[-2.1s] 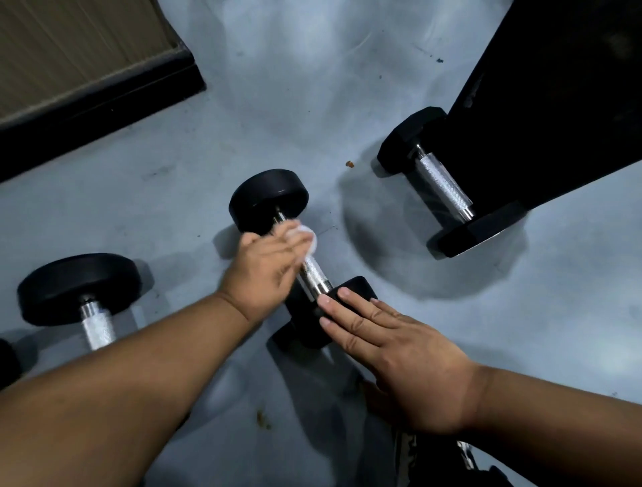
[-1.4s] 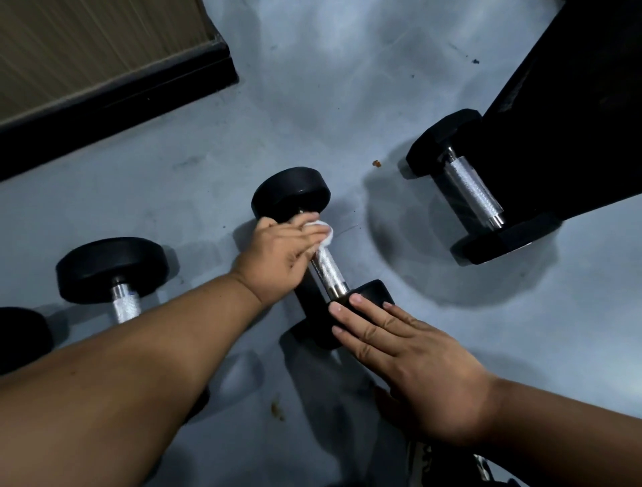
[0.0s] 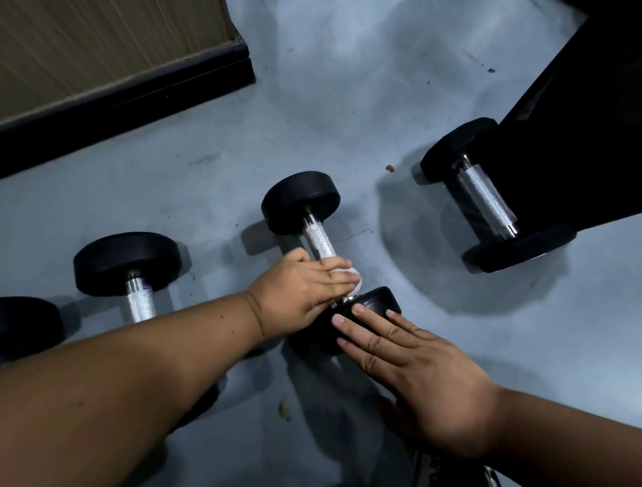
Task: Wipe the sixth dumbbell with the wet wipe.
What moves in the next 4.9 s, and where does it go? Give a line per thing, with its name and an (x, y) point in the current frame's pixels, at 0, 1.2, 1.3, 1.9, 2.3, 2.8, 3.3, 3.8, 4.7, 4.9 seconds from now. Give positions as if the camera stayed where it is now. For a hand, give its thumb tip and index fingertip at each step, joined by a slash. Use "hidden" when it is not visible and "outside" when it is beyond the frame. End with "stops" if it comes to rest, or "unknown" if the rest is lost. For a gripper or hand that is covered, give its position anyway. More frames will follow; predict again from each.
white wet wipe: (348, 279) (354, 283) (346, 269) (337, 257) (327, 245) (330, 272) (326, 273) (308, 240) (301, 245) (315, 266)
small round-headed black dumbbell: (330, 259) (327, 257) (326, 258) (326, 260) (321, 263) (312, 267) (311, 268) (306, 269) stops
left hand: (329, 291)/(353, 283) (335, 290)/(354, 286) (329, 272)/(348, 268) (327, 272)/(345, 264) (321, 262)/(334, 250) (318, 291)/(337, 282) (309, 285)/(333, 272) (299, 259)/(316, 246) (287, 269)/(310, 251) (292, 283)/(320, 269)
right hand: (384, 404)/(342, 336) (379, 399)/(337, 339) (379, 399)/(336, 340) (376, 396)/(335, 342) (383, 382)/(345, 327) (377, 394)/(331, 338) (375, 394)/(329, 340) (368, 396)/(324, 343) (365, 399)/(319, 345) (362, 403)/(316, 349)

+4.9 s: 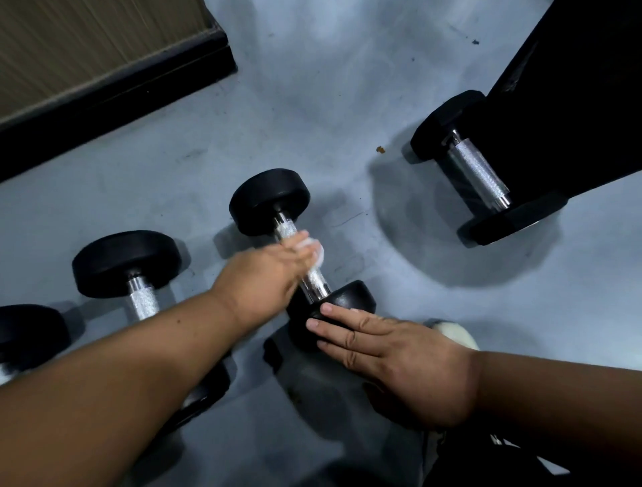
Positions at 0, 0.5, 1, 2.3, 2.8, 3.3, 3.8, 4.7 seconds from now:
white wet wipe: (313, 252) (297, 231) (300, 236) (296, 255) (310, 282) (284, 285) (258, 261) (257, 263)
small round-headed black dumbbell: (300, 256) (297, 259) (299, 260) (290, 266) (284, 271) (256, 286) (249, 289) (242, 294)
left hand: (292, 270)/(319, 254) (291, 249)/(304, 236) (294, 254)/(309, 242) (293, 279)/(309, 268) (298, 302)/(316, 293) (268, 297)/(287, 284) (250, 277)/(269, 262) (255, 294)/(280, 265)
right hand: (369, 380)/(321, 331) (365, 381)/(318, 336) (363, 376)/(318, 337) (360, 379)/(311, 332) (382, 373)/(326, 328) (336, 397)/(286, 334) (325, 394)/(263, 344) (307, 411)/(257, 341)

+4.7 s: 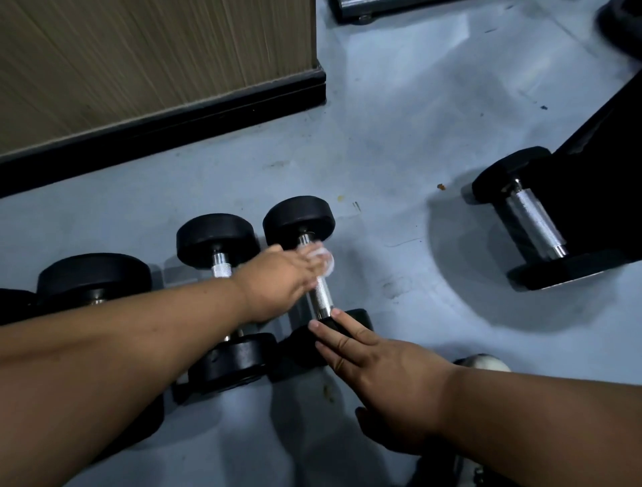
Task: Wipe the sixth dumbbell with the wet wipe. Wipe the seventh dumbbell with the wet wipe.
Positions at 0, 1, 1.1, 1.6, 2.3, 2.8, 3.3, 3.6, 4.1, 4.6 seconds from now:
white wet wipe: (322, 261) (306, 275) (302, 269) (307, 300) (292, 277) (294, 279) (465, 240) (559, 231) (553, 217) (558, 222)
small round-headed black dumbbell: (315, 279) (302, 282) (302, 282) (293, 282) (287, 286) (285, 285) (308, 225) stops
left hand: (318, 286)/(339, 268) (292, 290)/(319, 277) (288, 293)/(312, 275) (279, 322)/(305, 311) (269, 302)/(300, 289) (271, 285)/(292, 293) (448, 243)/(462, 246) (545, 233)/(556, 228) (541, 222)/(567, 213) (540, 233)/(571, 219)
right hand: (352, 396)/(317, 324) (331, 436)/(292, 350) (334, 438)/(293, 349) (318, 443)/(277, 357) (332, 421)/(286, 379) (465, 351)/(436, 324) (567, 311)/(550, 262) (603, 321)/(597, 266) (597, 316)/(603, 256) (601, 318)/(594, 257)

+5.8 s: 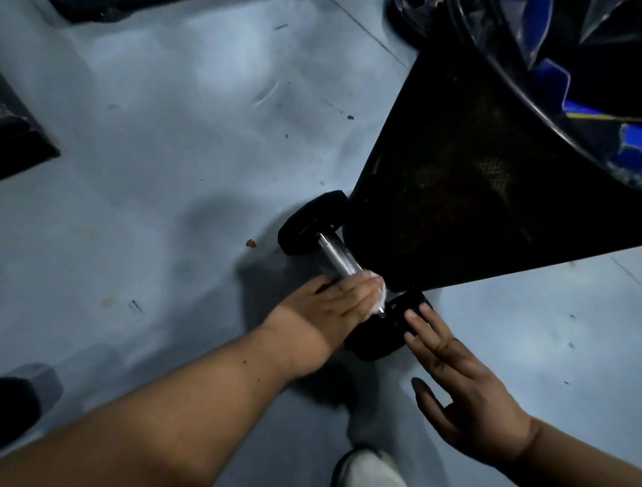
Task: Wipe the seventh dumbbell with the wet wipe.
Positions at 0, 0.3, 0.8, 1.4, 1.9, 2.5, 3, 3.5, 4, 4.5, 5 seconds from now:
white wet wipe: (375, 291) (372, 283) (375, 290) (349, 251) (364, 266) (365, 298) (369, 297) (355, 284) (336, 261) (355, 284) (335, 259)
black dumbbell with faceted heads: (352, 273) (351, 273) (350, 274) (352, 277) (350, 274) (336, 285) stops
left hand: (336, 314)/(371, 279) (339, 324)/(370, 286) (338, 316)/(371, 277) (327, 286)/(355, 237) (344, 303)/(370, 257) (327, 339)/(362, 295) (327, 344)/(367, 297) (318, 317)/(347, 283) (318, 295)/(341, 254) (334, 319)/(357, 271) (315, 299)/(341, 250)
right hand: (411, 372)/(406, 326) (413, 362)/(409, 316) (413, 354)/(406, 310) (412, 350)/(406, 309) (409, 354)/(404, 311) (384, 389)/(374, 342) (386, 388)/(372, 343) (389, 389)/(372, 346) (390, 389)/(371, 346) (388, 389)/(370, 347) (399, 388)/(369, 345)

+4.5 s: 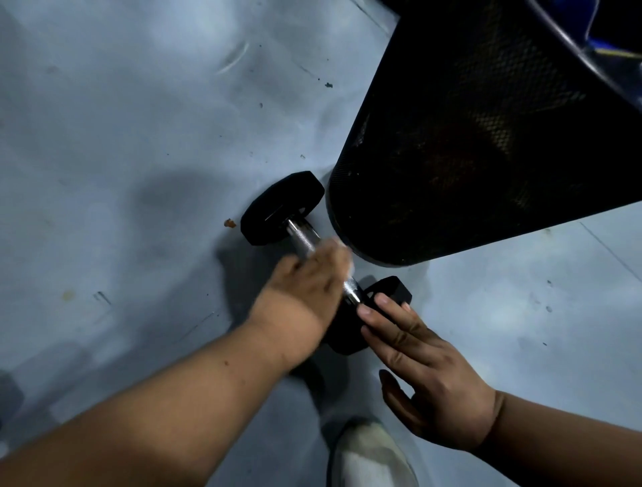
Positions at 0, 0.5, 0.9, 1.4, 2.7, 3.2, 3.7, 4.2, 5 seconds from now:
white wet wipe: (344, 260) (322, 235) (316, 231) (317, 238) (318, 238) (349, 269) (344, 276) (338, 286) (330, 285)
black dumbbell with faceted heads: (324, 262) (329, 264) (327, 264) (323, 261) (328, 267) (326, 265) (320, 275) (309, 287) (309, 284)
left hand: (323, 297)/(345, 246) (302, 277)/(328, 224) (292, 273)/(325, 219) (289, 273)/(323, 217) (304, 272)/(332, 222) (325, 303)/(354, 256) (317, 323)/(342, 269) (313, 339)/(345, 286) (295, 334)/(326, 282)
right hand: (383, 363)/(363, 323) (394, 361)/(363, 320) (401, 371)/(357, 320) (395, 360)/(363, 288) (404, 372)/(370, 289) (400, 375)/(370, 290) (382, 410)/(347, 318) (367, 435)/(324, 340) (373, 428)/(326, 344)

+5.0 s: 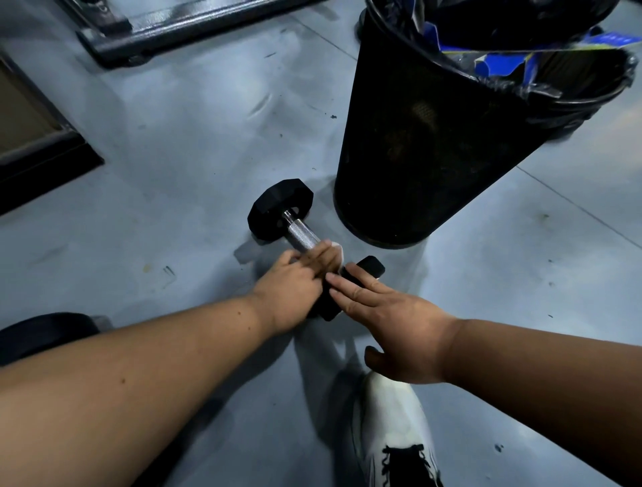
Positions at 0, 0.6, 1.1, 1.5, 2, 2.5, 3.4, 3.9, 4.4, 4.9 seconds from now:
white wet wipe: (335, 255) (333, 248) (333, 258) (305, 232) (295, 241) (296, 239) (302, 247) (298, 245) (275, 256) (268, 244)
black dumbbell with faceted heads: (315, 247) (312, 245) (310, 248) (309, 251) (299, 258) (297, 259) (296, 258) (295, 258) (277, 271) (280, 271)
left hand: (309, 295)/(332, 253) (306, 276)/(336, 236) (306, 293)/(333, 247) (294, 281)/(306, 220) (275, 284)/(299, 229) (279, 285)/(298, 248) (292, 321)/(315, 277) (281, 291)/(307, 243) (263, 314)/(295, 266) (258, 297)/(283, 245)
right hand: (367, 348)/(326, 283) (380, 326)/(348, 259) (375, 332)/(342, 262) (365, 346)/(333, 274) (361, 359)/(318, 295) (363, 349)/(334, 274) (364, 350)/(334, 273) (362, 353)/(332, 276) (347, 388)/(298, 314) (360, 363)/(313, 297)

